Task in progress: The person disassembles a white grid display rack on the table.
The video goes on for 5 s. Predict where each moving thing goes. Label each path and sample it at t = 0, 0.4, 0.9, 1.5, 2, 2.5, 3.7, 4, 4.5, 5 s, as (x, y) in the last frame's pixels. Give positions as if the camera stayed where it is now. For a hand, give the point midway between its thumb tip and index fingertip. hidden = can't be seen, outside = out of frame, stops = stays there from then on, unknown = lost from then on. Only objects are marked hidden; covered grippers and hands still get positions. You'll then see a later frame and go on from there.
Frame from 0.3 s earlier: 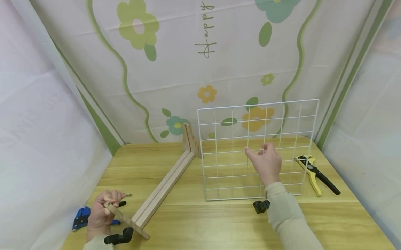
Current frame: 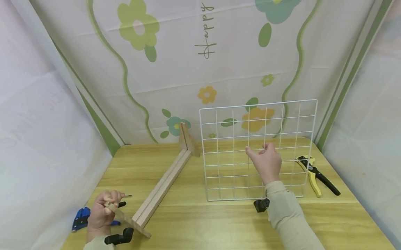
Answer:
white wire grid panel: (257, 153) (257, 154) (254, 155) (251, 156) (248, 159) (249, 164) (253, 173) stops
wooden rack base: (162, 187) (155, 181) (156, 180) (158, 180) (159, 180) (162, 177) stops
left hand: (111, 206) (109, 205) (109, 205) (115, 205) (115, 204) (122, 203) (126, 203) stops
right hand: (256, 148) (255, 147) (251, 148) (248, 150) (246, 152) (247, 156) (248, 165) stops

